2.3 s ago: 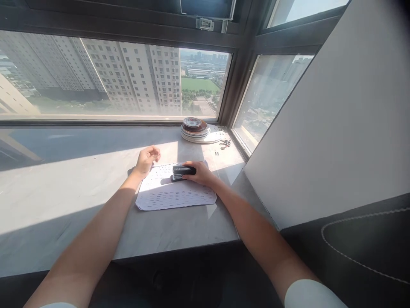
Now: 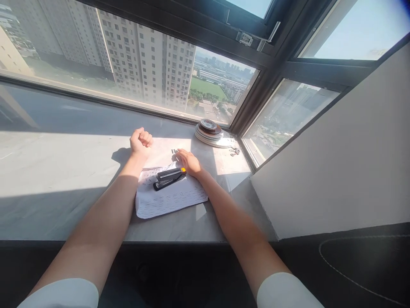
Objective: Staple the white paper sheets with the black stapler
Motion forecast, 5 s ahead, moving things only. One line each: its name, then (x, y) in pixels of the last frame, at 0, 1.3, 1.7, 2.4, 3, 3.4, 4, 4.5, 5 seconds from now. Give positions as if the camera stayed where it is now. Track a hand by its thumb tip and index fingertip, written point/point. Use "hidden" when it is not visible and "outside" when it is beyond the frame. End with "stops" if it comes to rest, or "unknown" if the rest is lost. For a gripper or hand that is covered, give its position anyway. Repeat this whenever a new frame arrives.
black stapler: (170, 178) (170, 178) (170, 178) (227, 158) (225, 166) (222, 167) (220, 167) (218, 164) (227, 163)
white paper sheets with handwriting: (170, 191) (170, 191) (170, 191) (194, 185) (192, 185) (192, 186) (192, 188) (192, 189) (196, 182)
left hand: (144, 128)/(138, 139) (185, 148)/(177, 154) (191, 157)/(186, 162) (195, 166)/(200, 164) (191, 166)/(201, 166) (196, 174)/(211, 177) (197, 178)/(211, 182) (199, 179)/(210, 181) (201, 185)/(209, 175)
right hand: (182, 158)/(174, 155) (212, 165)/(204, 158) (219, 157)/(210, 152) (227, 157)/(228, 157) (225, 155)/(230, 168) (224, 156)/(227, 169) (220, 161)/(219, 168) (216, 160)/(217, 166) (223, 160)/(230, 162)

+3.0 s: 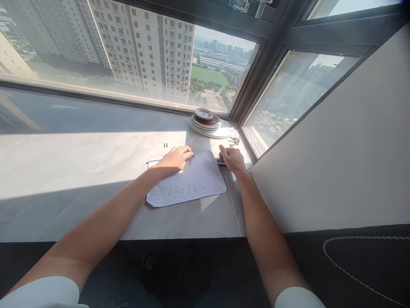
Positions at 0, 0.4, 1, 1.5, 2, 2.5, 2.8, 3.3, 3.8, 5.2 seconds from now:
black stapler: (222, 158) (219, 160) (217, 160) (215, 157) (225, 155) (199, 162) (193, 166) (199, 166) (198, 169) (198, 170)
left hand: (184, 161)/(195, 160) (190, 169)/(206, 171) (191, 172)/(206, 176) (192, 174)/(204, 175) (194, 180)/(204, 169) (189, 154)/(190, 158) (183, 146)/(183, 152) (183, 145)/(184, 154) stops
right hand: (220, 146)/(226, 160) (219, 148)/(223, 161) (216, 153)/(215, 161) (211, 153)/(213, 159) (219, 152)/(227, 154) (198, 155)/(203, 157) (188, 161)/(196, 162) (204, 166)/(203, 158) (213, 172)/(204, 163) (212, 170)/(201, 163)

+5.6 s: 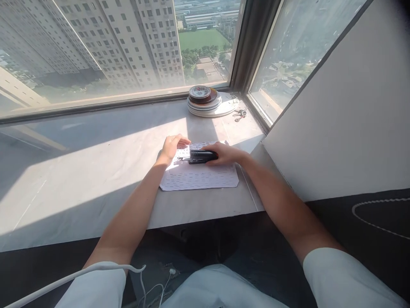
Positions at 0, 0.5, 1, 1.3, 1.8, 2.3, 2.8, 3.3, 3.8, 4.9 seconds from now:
black stapler: (202, 157) (199, 140) (198, 142) (204, 137) (202, 155) (201, 157) (205, 156) (205, 156) (204, 155) (207, 145)
small staple strips: (167, 138) (167, 138) (167, 138) hidden hidden hidden (234, 127) stops
left hand: (182, 132)/(189, 142) (177, 128)/(189, 134) (188, 138)/(190, 137) (186, 138)/(187, 135) (189, 135)/(193, 141) (194, 139)/(193, 137) (168, 137)/(169, 133) (170, 140)/(174, 138) (171, 136)/(171, 137) (195, 148)/(195, 143)
right hand: (208, 163)/(198, 155) (209, 144)/(193, 143) (203, 145)/(191, 146) (209, 140)/(202, 136) (200, 159)/(200, 153) (197, 153)/(190, 148) (234, 130)/(231, 129) (214, 136)/(211, 138) (206, 161)/(200, 154) (208, 149)/(207, 143)

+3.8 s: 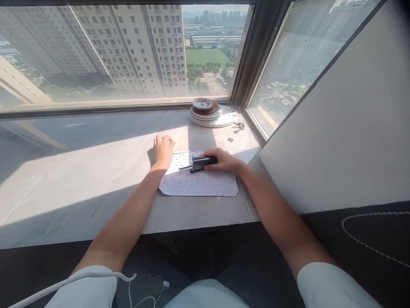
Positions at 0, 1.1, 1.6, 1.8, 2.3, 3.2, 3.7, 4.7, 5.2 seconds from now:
black stapler: (204, 163) (206, 153) (206, 153) (206, 154) (208, 153) (188, 167) stops
left hand: (173, 142)/(173, 143) (195, 155)/(196, 151) (197, 156)/(198, 152) (197, 157)/(199, 152) (190, 162)/(192, 155) (156, 128)/(161, 144) (153, 130)/(149, 144) (144, 134)/(139, 146) (183, 151)/(172, 156)
right hand: (205, 168)/(200, 161) (208, 157)/(207, 152) (208, 157)/(206, 151) (208, 157)/(206, 151) (209, 158)/(208, 152) (220, 147)/(220, 151) (222, 144)/(220, 140) (195, 150)/(194, 143) (201, 149)/(197, 142)

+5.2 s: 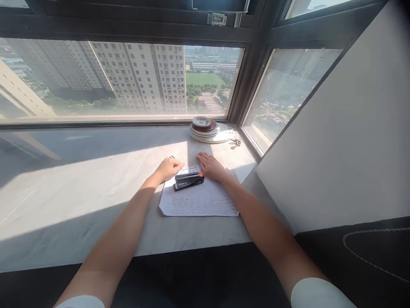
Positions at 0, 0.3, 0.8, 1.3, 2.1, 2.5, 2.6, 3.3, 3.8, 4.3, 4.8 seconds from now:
black stapler: (188, 180) (188, 180) (184, 180) (193, 172) (200, 173) (199, 175) (199, 175) (195, 161) (197, 159) (207, 156) (200, 176)
left hand: (183, 166)/(172, 171) (183, 168)/(175, 173) (182, 168)/(182, 169) (185, 168)/(192, 168) (189, 168)/(193, 169) (183, 153)/(187, 157) (183, 153)/(187, 158) (187, 157)/(189, 159) (187, 157)/(188, 158) (182, 153)/(184, 154) (187, 157)/(189, 153)
right hand: (201, 163)/(196, 157) (198, 165)/(190, 163) (190, 180)/(183, 176) (196, 174)/(187, 168) (204, 157)/(209, 167) (205, 157)/(206, 166) (201, 165)/(200, 168) (203, 163)/(189, 162) (205, 163)/(189, 161) (203, 162)/(200, 156) (198, 173)/(195, 170)

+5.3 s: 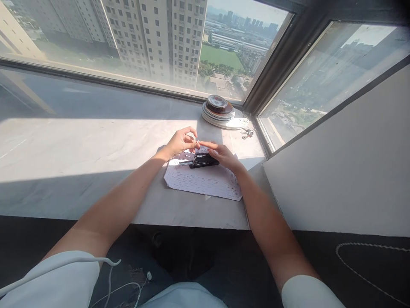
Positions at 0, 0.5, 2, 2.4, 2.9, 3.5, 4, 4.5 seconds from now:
black stapler: (204, 160) (203, 159) (209, 148) (206, 148) (206, 148) (207, 148) (204, 152) (202, 155)
left hand: (201, 145)/(196, 138) (178, 131)/(176, 129) (187, 128)/(187, 125) (198, 142)/(198, 140) (199, 147)/(200, 148) (192, 148)/(193, 146) (198, 152)/(198, 150) (196, 158)/(200, 152)
right hand: (208, 151)/(198, 143) (235, 133)/(231, 138) (209, 150)/(209, 144) (208, 151)/(207, 145) (208, 151)/(207, 145) (208, 151)/(207, 145) (205, 156)/(204, 150) (201, 160)/(201, 154)

